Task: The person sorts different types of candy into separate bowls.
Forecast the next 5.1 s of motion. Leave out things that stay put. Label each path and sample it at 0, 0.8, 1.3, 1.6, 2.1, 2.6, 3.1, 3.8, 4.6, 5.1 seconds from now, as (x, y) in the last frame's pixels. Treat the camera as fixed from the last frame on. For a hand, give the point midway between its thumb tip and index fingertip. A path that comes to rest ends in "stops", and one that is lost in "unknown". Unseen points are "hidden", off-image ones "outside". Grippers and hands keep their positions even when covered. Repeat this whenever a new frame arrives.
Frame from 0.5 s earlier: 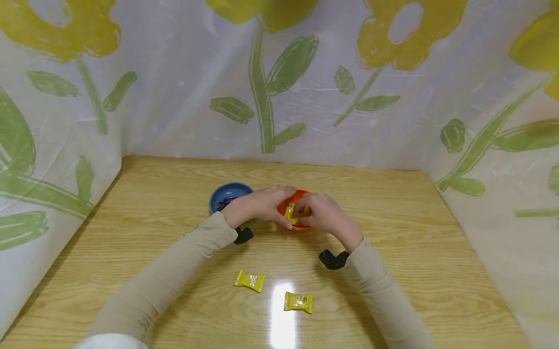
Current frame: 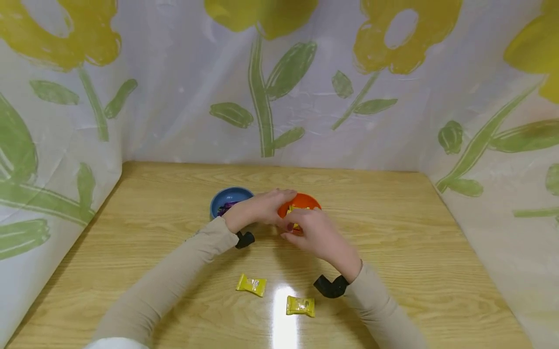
yellow wrapped candy: (252, 285) (248, 283) (248, 284) (248, 284) (261, 264) (293, 219) (299, 212) stops
right hand: (278, 234) (245, 281) (247, 285) (247, 285) (259, 266) (287, 223) (293, 213) (295, 212) (295, 275) (295, 311)

